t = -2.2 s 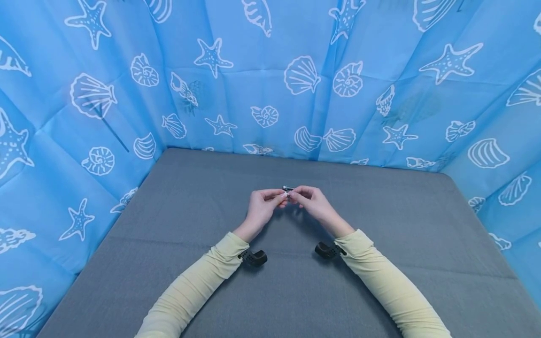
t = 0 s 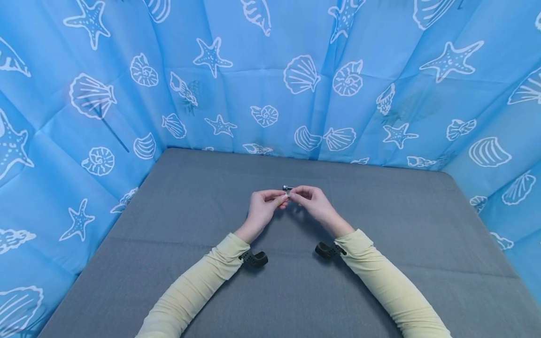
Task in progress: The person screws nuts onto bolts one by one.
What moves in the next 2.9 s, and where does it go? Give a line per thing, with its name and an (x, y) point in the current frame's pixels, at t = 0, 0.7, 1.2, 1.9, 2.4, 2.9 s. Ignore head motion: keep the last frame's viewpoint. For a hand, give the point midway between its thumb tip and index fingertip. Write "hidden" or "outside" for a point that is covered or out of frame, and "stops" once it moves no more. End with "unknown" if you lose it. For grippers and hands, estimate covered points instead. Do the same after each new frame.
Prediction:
right hand: (295, 194) (295, 193) (294, 195) (294, 197) (300, 199) (301, 204)

